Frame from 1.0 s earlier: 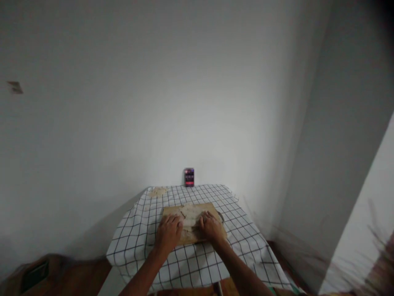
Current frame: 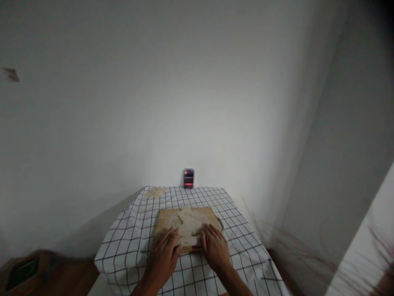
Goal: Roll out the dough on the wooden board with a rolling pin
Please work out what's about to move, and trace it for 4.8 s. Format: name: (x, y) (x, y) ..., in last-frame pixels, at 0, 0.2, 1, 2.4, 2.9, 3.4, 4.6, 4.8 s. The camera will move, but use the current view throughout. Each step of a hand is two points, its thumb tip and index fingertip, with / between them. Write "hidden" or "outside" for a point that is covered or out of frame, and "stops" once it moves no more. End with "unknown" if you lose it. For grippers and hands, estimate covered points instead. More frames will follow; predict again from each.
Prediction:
wooden rolling pin: (189, 241) (188, 239) (188, 226) (187, 219) (189, 225) (189, 234) (188, 214) (188, 213)
left hand: (179, 244)/(182, 233) (179, 242)/(182, 231) (181, 214)/(181, 206) unknown
right hand: (204, 232)/(200, 229) (201, 230)/(198, 224) (198, 212)/(195, 212) (197, 210)/(196, 209) (199, 219)/(197, 216) (201, 230)/(201, 224) (199, 199)/(199, 201) unknown

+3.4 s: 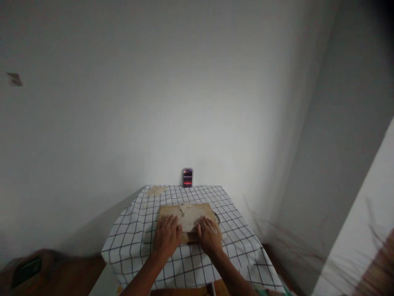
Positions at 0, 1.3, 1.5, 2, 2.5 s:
wooden rolling pin: (188, 228) (187, 211) (187, 210) (187, 215) (188, 223)
left hand: (180, 225)/(180, 218) (180, 196)/(176, 200) (179, 197)/(176, 201) (177, 208)/(180, 210) (181, 219)/(177, 214)
right hand: (199, 224)/(199, 219) (197, 196)/(197, 199) unknown

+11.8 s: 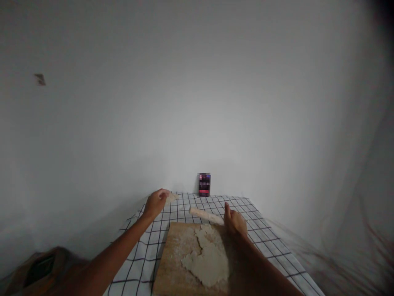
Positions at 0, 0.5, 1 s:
wooden rolling pin: (209, 217) (209, 250) (208, 242)
left hand: (169, 195)/(173, 197) (197, 244)/(201, 234) (195, 237)/(199, 233)

